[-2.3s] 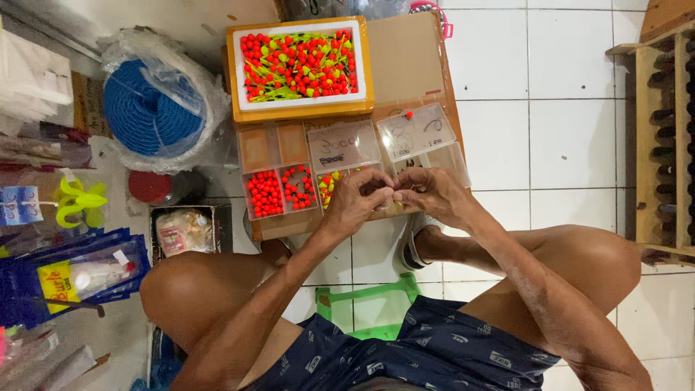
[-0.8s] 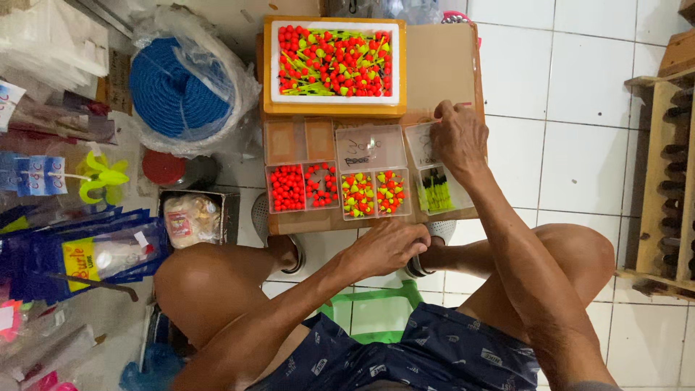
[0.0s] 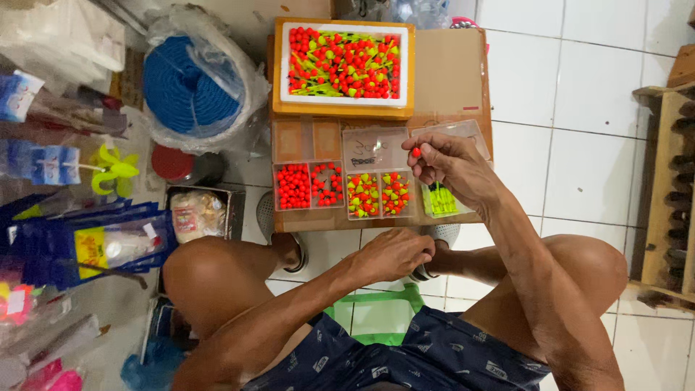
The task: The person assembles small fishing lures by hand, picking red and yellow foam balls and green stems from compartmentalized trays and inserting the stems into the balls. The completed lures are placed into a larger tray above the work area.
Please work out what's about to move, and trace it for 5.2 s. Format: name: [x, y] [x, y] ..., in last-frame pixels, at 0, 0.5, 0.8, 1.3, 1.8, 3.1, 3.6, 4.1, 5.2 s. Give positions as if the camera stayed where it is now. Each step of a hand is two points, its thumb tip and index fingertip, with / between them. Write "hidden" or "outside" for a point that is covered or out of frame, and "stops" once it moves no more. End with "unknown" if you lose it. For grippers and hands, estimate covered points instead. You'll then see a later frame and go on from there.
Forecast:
handful of red and yellow foam floats: hidden hidden hidden hidden hidden hidden [383, 73] [390, 63] [383, 168]
left hand: [428, 256]/[428, 256] [421, 268]/[417, 267] [419, 267]/[416, 262] [412, 267]/[410, 268] [416, 262]/[415, 262] [411, 261]/[418, 257] [405, 230]/[415, 227] [382, 144]/[396, 148] [373, 148]/[393, 144]
right hand: [419, 145]/[405, 147] [342, 187]/[334, 183] [349, 170]/[335, 165] [372, 139]/[365, 134] [379, 88]/[372, 76] [359, 89]/[360, 75] [374, 78]/[371, 71] [376, 70]/[378, 68] [401, 149]/[385, 150]

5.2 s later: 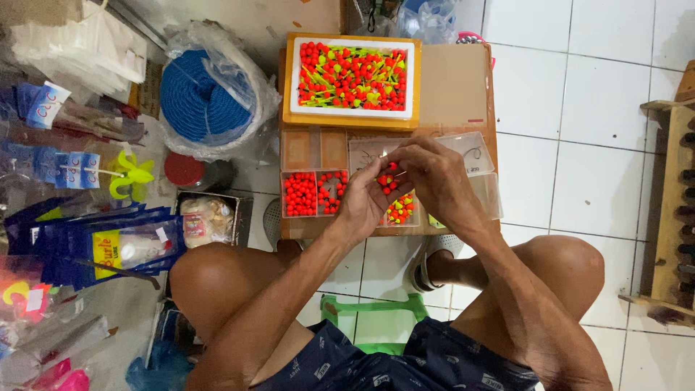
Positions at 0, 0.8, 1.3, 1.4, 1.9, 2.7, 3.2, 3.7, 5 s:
handful of red and yellow foam floats: [388, 179] [384, 184] [366, 173] [366, 173] [364, 171] [365, 171] [366, 173] [365, 171] [351, 159]
yellow and red foam float: hidden hidden hidden hidden hidden hidden hidden [408, 193] [416, 177]
left hand: [378, 159]/[397, 155] [384, 162]/[395, 153] [368, 156]/[373, 140] [368, 160]/[372, 141] [363, 160]/[369, 139] [365, 159]/[371, 139] [366, 160]/[373, 142] [366, 158]/[372, 138] [351, 145]/[356, 125]
right hand: [405, 161]/[389, 162] [399, 166]/[391, 160] [420, 189]/[414, 186] [416, 194]/[407, 193] [412, 208]/[409, 210] [405, 199]/[402, 199] [407, 199]/[402, 195] [412, 195]/[406, 196] [419, 180]/[417, 173]

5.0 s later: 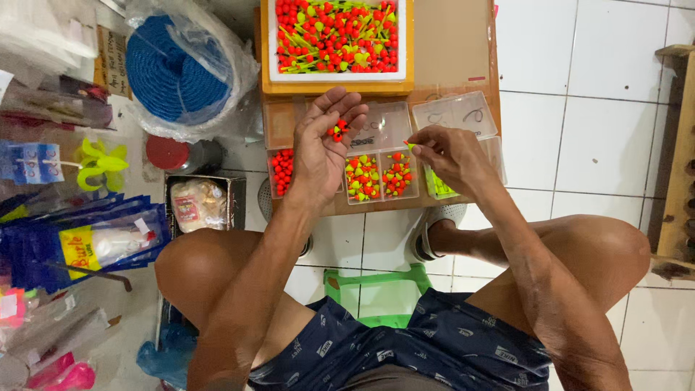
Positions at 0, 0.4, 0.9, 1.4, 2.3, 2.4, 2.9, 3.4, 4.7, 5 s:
yellow and red foam float: [410, 146] [395, 164] hidden hidden hidden hidden hidden hidden hidden hidden
right hand: [413, 149]/[412, 141] [401, 166]/[395, 158] [409, 176]/[398, 170] [406, 172]/[398, 168] [415, 161]/[406, 154] [415, 159]/[411, 153] [414, 162]/[403, 159] [413, 164]/[412, 166] [403, 168]/[402, 167] [404, 166]/[400, 164]

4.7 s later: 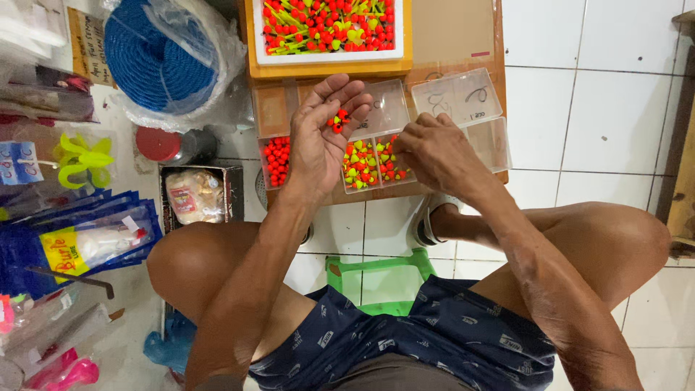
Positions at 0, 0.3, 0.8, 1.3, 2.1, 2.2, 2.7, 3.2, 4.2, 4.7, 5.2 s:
handful of red and yellow foam floats: [338, 121] [336, 120] [336, 120] [335, 120] [331, 118] [329, 118] [324, 116] [324, 118] [301, 102] [294, 106] [323, 115]
small red-topped foam float: hidden hidden hidden hidden hidden hidden hidden [399, 153] [403, 132] [346, 165] hidden
left hand: [337, 104]/[342, 79] [335, 104]/[340, 79] [334, 104]/[339, 78] [334, 104]/[339, 79] [329, 101]/[334, 76] [328, 102]/[333, 76] [322, 99]/[327, 73] [325, 104]/[327, 76] [298, 88]/[298, 58] [293, 87]/[292, 54] [318, 98]/[321, 69]
right hand: [401, 155]/[401, 154] [403, 153]/[398, 151] [404, 146]/[397, 143] [396, 160]/[395, 167] [404, 159]/[396, 157] [412, 146]/[404, 144] [414, 151]/[408, 147] [403, 151]/[405, 149] [408, 135]/[405, 132] [350, 165]/[345, 160] [371, 123]/[358, 112]

